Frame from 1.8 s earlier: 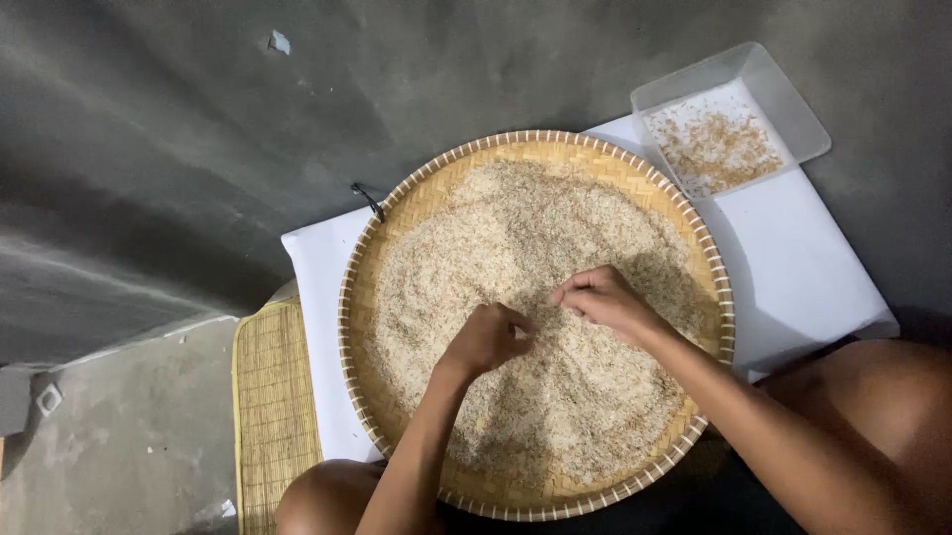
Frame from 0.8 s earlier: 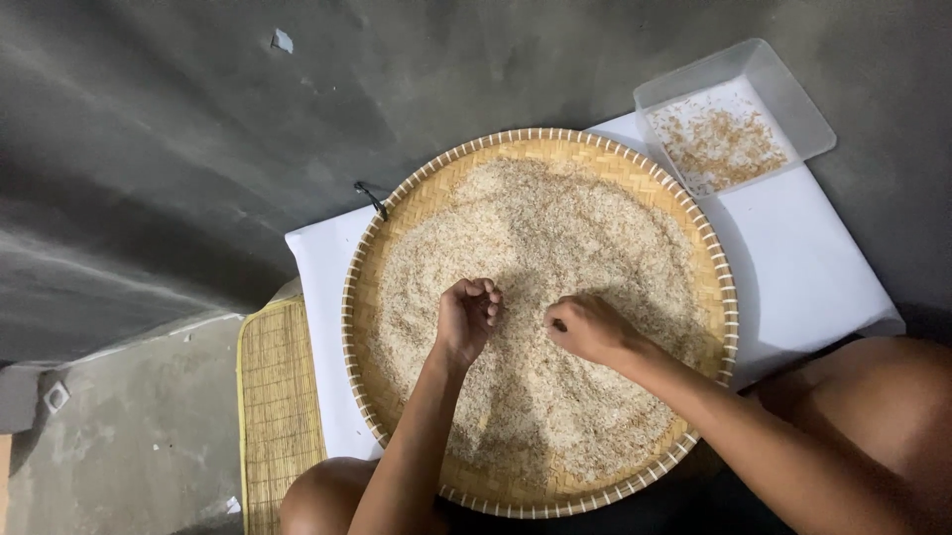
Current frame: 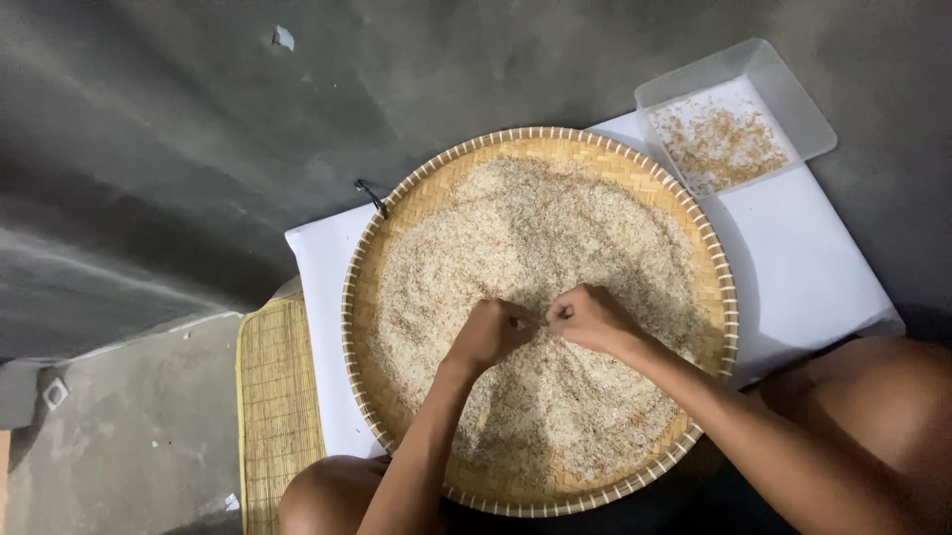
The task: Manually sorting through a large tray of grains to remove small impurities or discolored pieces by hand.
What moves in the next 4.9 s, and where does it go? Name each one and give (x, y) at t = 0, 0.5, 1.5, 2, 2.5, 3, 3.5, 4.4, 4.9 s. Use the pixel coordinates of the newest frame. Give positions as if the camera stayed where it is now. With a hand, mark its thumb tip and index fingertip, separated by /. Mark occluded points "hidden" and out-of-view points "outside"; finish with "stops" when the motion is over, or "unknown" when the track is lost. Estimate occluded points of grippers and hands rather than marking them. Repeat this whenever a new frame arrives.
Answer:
pile of rice grains: (540, 317) (540, 317) (540, 317) (540, 317) (541, 297) (530, 295) (536, 295) stops
left hand: (529, 330)/(538, 323) (527, 302)/(533, 301) outside (628, 85)/(625, 81) (427, 239)/(412, 225) (458, 222)/(468, 211) (491, 203)/(503, 195) (437, 283)/(424, 267) (503, 258)/(496, 244)
right hand: (562, 325)/(552, 327) (557, 310)/(547, 312) outside/(841, 10) (731, 118)/(712, 114) (587, 189)/(596, 162) (511, 210)/(522, 203) (562, 208)/(553, 216) (607, 248)/(611, 229) (564, 239)/(564, 225)

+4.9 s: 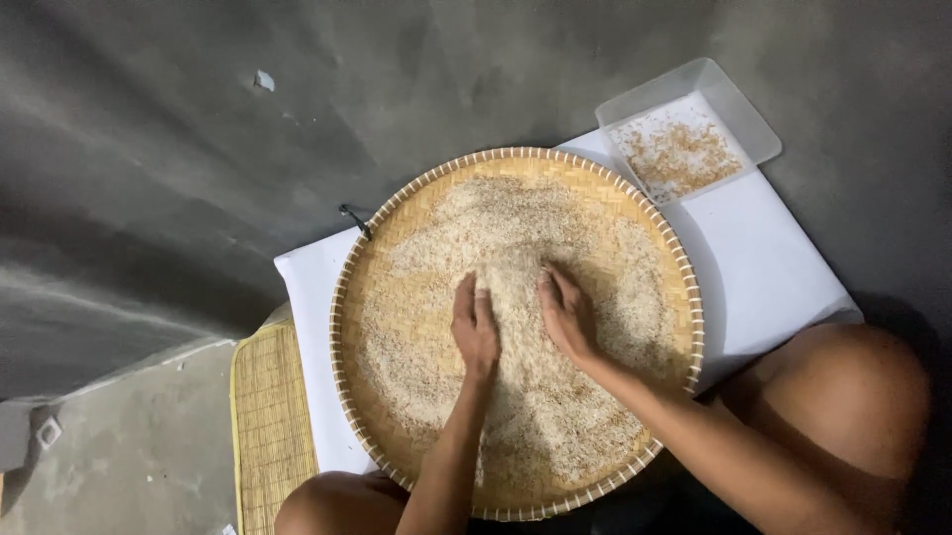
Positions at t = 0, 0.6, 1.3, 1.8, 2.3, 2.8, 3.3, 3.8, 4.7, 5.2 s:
pile of rice grains: (519, 327) (514, 331) (516, 336) (518, 328) (512, 324) (511, 325) (518, 328) (513, 308) (513, 331) (523, 320)
left hand: (482, 289)/(477, 274) (470, 273)/(478, 259) (544, 437)/(538, 351) (473, 327)/(490, 251) (459, 363)/(445, 311) (517, 388)/(491, 300) (435, 312)/(401, 246) (475, 279)/(457, 212) (441, 328)/(403, 292) (459, 220)/(437, 195)
right hand: (538, 269)/(539, 255) (498, 254)/(495, 263) (577, 431)/(542, 372) (545, 329)/(500, 278) (584, 331)/(567, 276) (547, 391)/(506, 310) (576, 284)/(552, 210) (531, 263)/(504, 200) (585, 294)/(587, 232) (519, 233)/(517, 180)

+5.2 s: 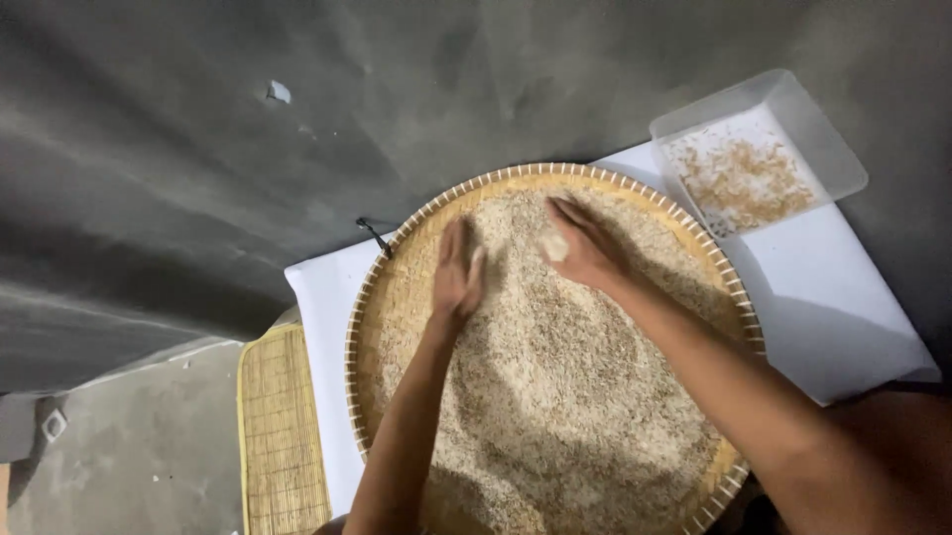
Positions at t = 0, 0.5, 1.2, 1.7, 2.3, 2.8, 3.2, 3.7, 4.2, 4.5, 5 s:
pile of rice grains: (550, 357) (548, 360) (546, 386) (544, 358) stops
left hand: (484, 243)/(461, 214) (510, 279)/(517, 296) (567, 502)/(533, 402) (501, 363)/(507, 287) (515, 408)/(477, 349) (551, 385)/(539, 331) (505, 341)/(495, 295) (497, 354)/(505, 355) (539, 364)/(539, 363) (541, 363)/(539, 365) (493, 338)/(499, 337)
right hand: (547, 258)/(547, 201) (524, 291)/(528, 291) (609, 483)/(601, 390) (572, 344)/(553, 275) (585, 361)/(597, 316) (550, 367)/(535, 322) (580, 326)/(570, 281) (582, 357)/(580, 358) stops

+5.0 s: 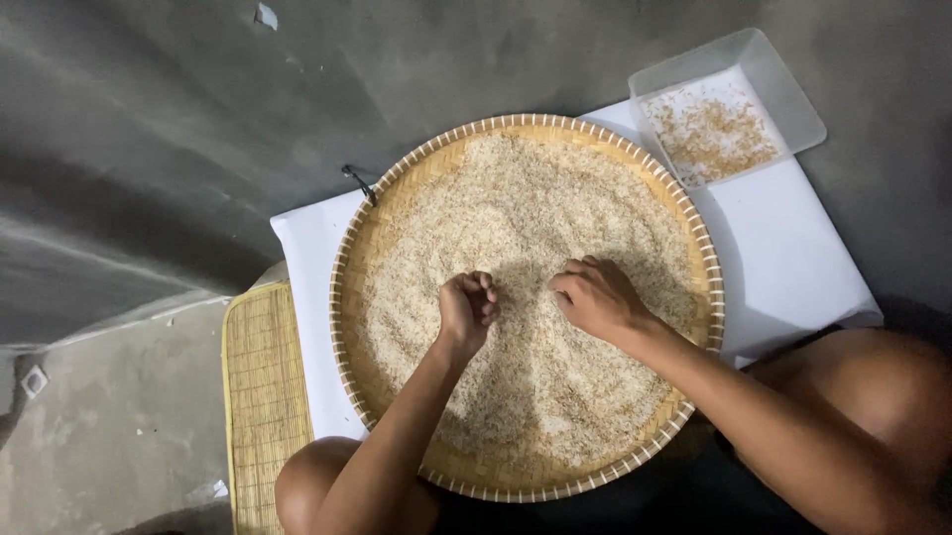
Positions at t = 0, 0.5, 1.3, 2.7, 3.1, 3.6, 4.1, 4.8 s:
left hand: (478, 281)/(484, 280) (523, 307)/(530, 303) (476, 283)/(480, 283) (513, 340)/(517, 342) (480, 288)/(489, 285) (481, 286)/(493, 279) (504, 336)/(508, 335) (506, 300)/(505, 298)
right hand: (562, 292)/(563, 300) (557, 291)/(556, 293) (553, 314)/(555, 321) (562, 302)/(553, 305) (559, 331)/(562, 342) (539, 314)/(538, 318) (559, 304)/(543, 307) (542, 340)/(544, 345)

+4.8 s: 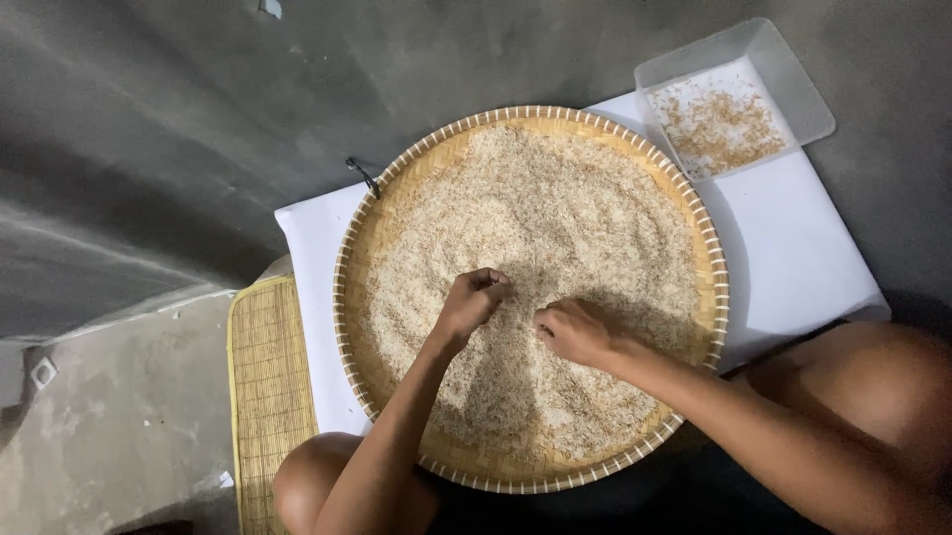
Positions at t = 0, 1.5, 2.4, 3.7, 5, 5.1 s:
left hand: (512, 293)/(511, 291) (489, 278)/(498, 283) (504, 285)/(507, 283) (469, 256)/(474, 263) (496, 243)/(496, 243) (529, 209)/(528, 213)
right hand: (547, 333)/(549, 338) (558, 333)/(560, 340) (552, 256)/(544, 259) (498, 287)/(496, 286) (527, 230)/(520, 233) (562, 197)/(554, 200)

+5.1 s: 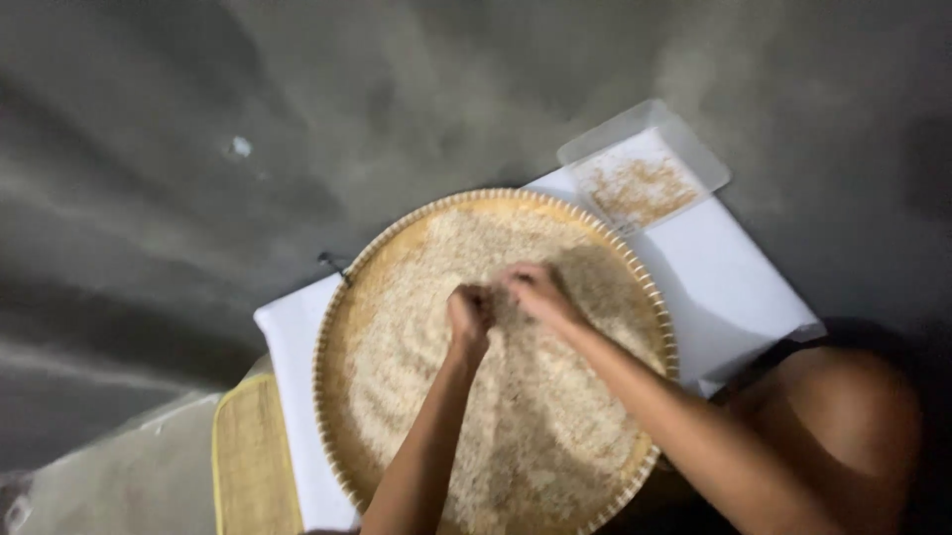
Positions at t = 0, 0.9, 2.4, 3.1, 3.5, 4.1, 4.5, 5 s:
left hand: (480, 291)/(479, 295) (538, 206)/(534, 198) (428, 344)/(413, 319) (420, 268)/(394, 245) (434, 249)/(424, 225) (444, 264)/(454, 266) (458, 318)/(471, 313) (515, 482)/(501, 394)
right hand: (505, 278)/(499, 281) (614, 191)/(610, 194) (533, 314)/(509, 308) (495, 236)/(493, 208) (472, 234)/(459, 210) (466, 267)/(461, 260) (486, 330)/(484, 318) (556, 460)/(521, 389)

